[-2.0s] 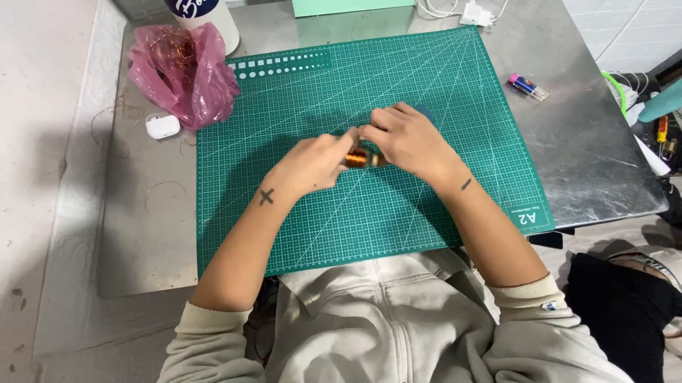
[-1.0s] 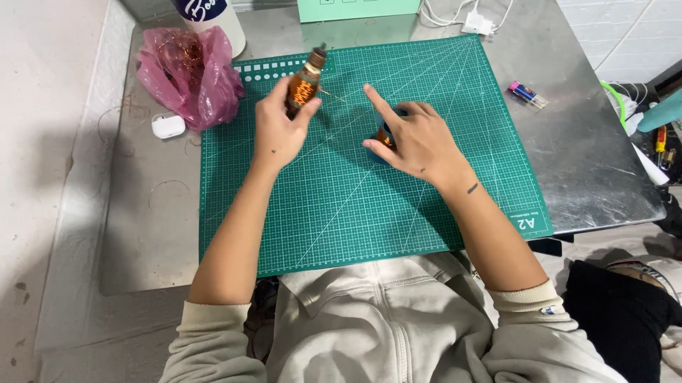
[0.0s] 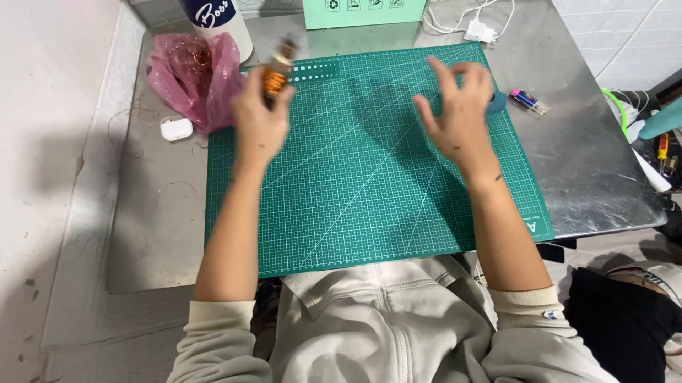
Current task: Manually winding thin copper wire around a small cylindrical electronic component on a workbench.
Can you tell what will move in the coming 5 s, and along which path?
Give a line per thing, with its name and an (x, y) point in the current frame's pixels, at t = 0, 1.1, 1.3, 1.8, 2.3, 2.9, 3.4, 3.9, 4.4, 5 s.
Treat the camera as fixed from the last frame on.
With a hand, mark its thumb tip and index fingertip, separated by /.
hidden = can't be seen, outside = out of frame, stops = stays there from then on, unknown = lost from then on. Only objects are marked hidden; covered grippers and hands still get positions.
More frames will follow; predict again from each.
copper-wound motor armature: (275, 81) (377, 161) (382, 163) (348, 133) (363, 141) (363, 160) (360, 138) (349, 117) (348, 124) (346, 133)
blue spool of copper wire: (487, 105) (441, 120) stops
left hand: (291, 86)/(279, 72) (362, 176)/(374, 151) (375, 175)/(389, 141) (341, 148)/(349, 125) (365, 158)/(377, 128) (352, 175)/(364, 154) (371, 157)/(376, 125) (361, 131)/(359, 111) (363, 130)/(362, 128) (371, 143)/(358, 141)
right hand: (416, 94)/(430, 61) (391, 128)/(386, 127) (397, 126)/(390, 130) (368, 151)/(371, 164) (382, 149)/(390, 160) (382, 137)/(373, 137) (389, 132)/(386, 142) (378, 132)/(369, 137) (376, 139)/(370, 141) (378, 142)/(373, 146)

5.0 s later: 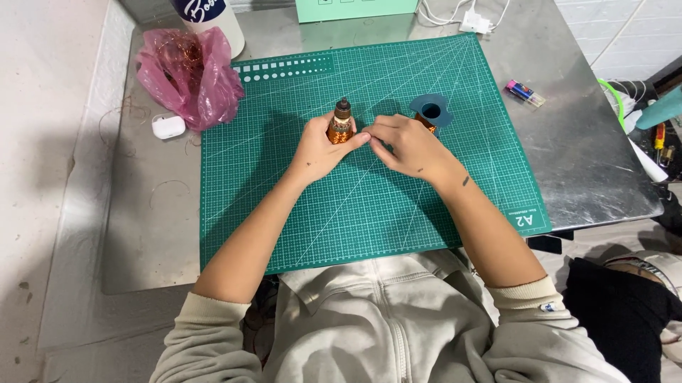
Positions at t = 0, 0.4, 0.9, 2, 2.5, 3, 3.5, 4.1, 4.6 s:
copper-wound motor armature: (340, 129) (341, 127) (346, 129) (306, 108) (255, 88) (331, 127) (332, 132) (333, 132) (339, 142)
blue spool of copper wire: (427, 117) (427, 117) (427, 117) (424, 121) (452, 111) stops
left hand: (366, 138)/(353, 137) (368, 135)/(352, 135) (364, 140)/(361, 130) (324, 108)/(317, 110) (275, 84)/(269, 89) (353, 131)/(350, 127) (354, 135)/(352, 131) (359, 139)/(355, 135) (364, 154)/(362, 149)
right hand: (372, 137)/(368, 141) (370, 135)/(367, 136) (372, 131)/(374, 136) (404, 105)/(436, 142) (441, 81)/(462, 120) (368, 139)/(362, 119) (375, 130)/(372, 131) (376, 131)/(373, 136) (377, 136)/(372, 141)

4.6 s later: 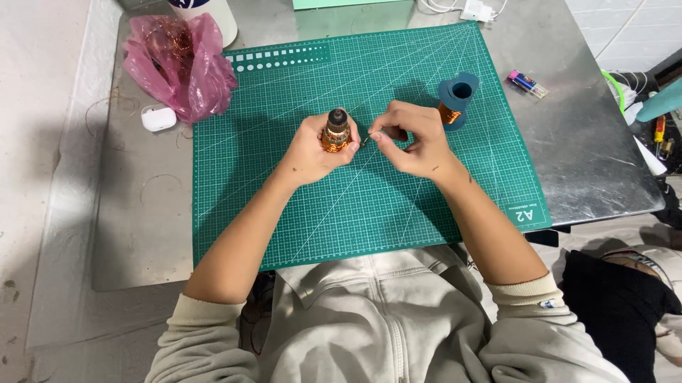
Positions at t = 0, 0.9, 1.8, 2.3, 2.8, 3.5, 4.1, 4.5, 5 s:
left hand: (361, 148)/(360, 143) (354, 134)/(354, 130) (356, 133)/(354, 129) (357, 138)/(356, 133) (354, 131)/(349, 131) (358, 129)/(349, 130) (363, 139)/(356, 137) (360, 144)/(357, 139) (359, 144)/(356, 138)
right hand: (374, 129)/(370, 135) (365, 140)/(360, 143) (363, 137)/(359, 140) (365, 132)/(359, 126) (364, 133)/(358, 126) (364, 137)/(356, 125) (363, 143)/(360, 140) (368, 140)/(365, 138) (367, 140)/(366, 140)

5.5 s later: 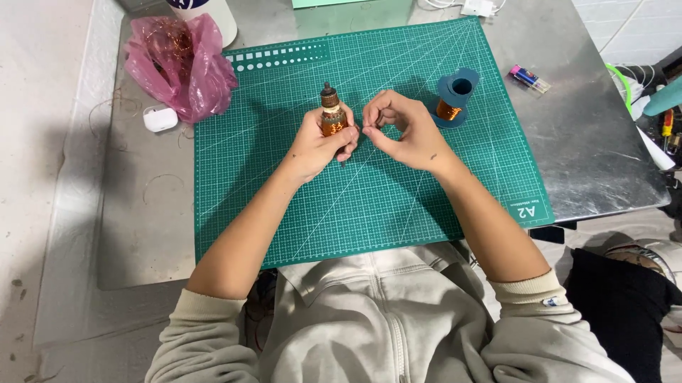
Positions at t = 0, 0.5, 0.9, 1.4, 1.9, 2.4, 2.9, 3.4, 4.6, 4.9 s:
copper-wound motor armature: (334, 121) (339, 125) (344, 134) (337, 123) (336, 122) (341, 126) (339, 126) (337, 125) (336, 145) (335, 147)
left hand: (358, 131)/(355, 126) (362, 137)/(358, 131) (363, 139)/(358, 136) (359, 134)/(358, 126) (360, 133)/(358, 125) (364, 134)/(361, 128) (363, 132)/(361, 128) (362, 134)/(359, 129) (364, 137)/(357, 139) (364, 139)/(357, 143)
right hand: (367, 127)/(370, 124) (365, 132)/(365, 121) (371, 138)/(372, 121) (367, 124)/(362, 123) (368, 121)/(364, 123) (369, 122)/(369, 131) (363, 129)/(357, 131) (366, 131)/(362, 132) (370, 141)/(363, 138) (372, 143)/(368, 145)

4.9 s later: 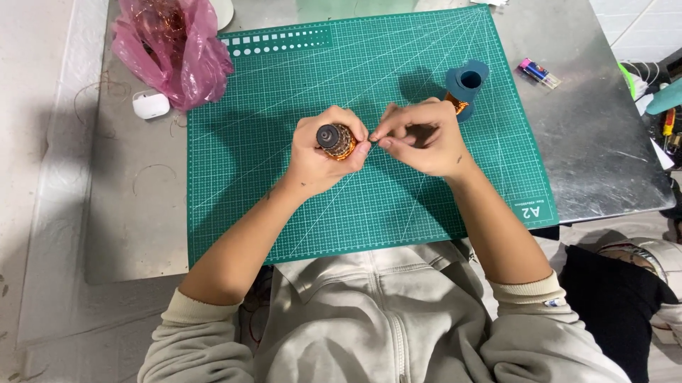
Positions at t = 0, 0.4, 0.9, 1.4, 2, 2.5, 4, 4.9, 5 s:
copper-wound motor armature: (338, 143) (338, 142) (336, 139) (340, 142) (342, 140) (344, 147) (347, 160) (352, 165) (354, 163)
left hand: (370, 134)/(363, 139) (372, 137)/(364, 141) (368, 135)/(362, 139) (371, 139)/(364, 143) (371, 140)/(364, 144) (374, 141)/(366, 148) (374, 155)/(375, 150) (358, 179)/(375, 154) (360, 177)/(373, 152)
right hand: (377, 138)/(374, 141) (379, 145)/(379, 143) (377, 146)/(383, 143) (377, 142)/(382, 142) (377, 142)/(378, 143) (375, 134)/(375, 139) (376, 153)/(383, 158) (372, 151)/(379, 154) (373, 150)/(378, 152)

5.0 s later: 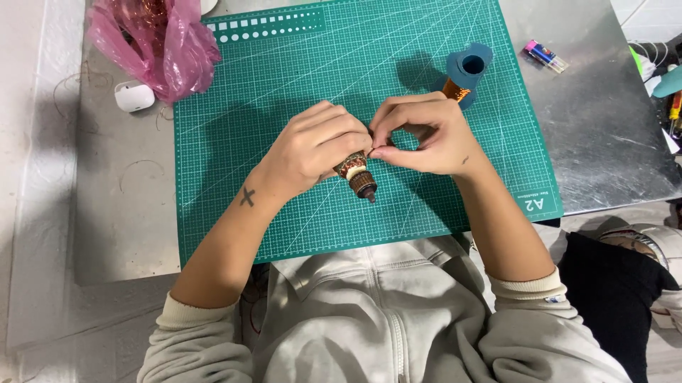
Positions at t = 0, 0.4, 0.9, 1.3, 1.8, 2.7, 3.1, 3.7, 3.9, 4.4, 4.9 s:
copper-wound motor armature: (348, 161) (351, 159) (356, 160) (354, 157) (347, 154) (345, 150) (347, 151) (348, 147) stops
left hand: (355, 176)/(370, 147) (376, 164)/(368, 148) (381, 162)/(375, 152) (380, 158)/(377, 147) (383, 168)/(371, 158) (381, 163)/(368, 145) (374, 162)/(364, 146) (370, 160)/(364, 141) (370, 163)/(364, 140) (367, 161)/(361, 139) (372, 159)/(362, 139)
right hand: (369, 145)/(374, 148) (369, 153)/(373, 149) (373, 159)/(380, 154) (374, 155)/(376, 154) (375, 156)/(383, 150) (371, 140)/(379, 142) (375, 142)/(393, 143) (378, 142)/(391, 143) (377, 143)/(391, 142) (376, 140)/(385, 143) (379, 143)/(384, 147)

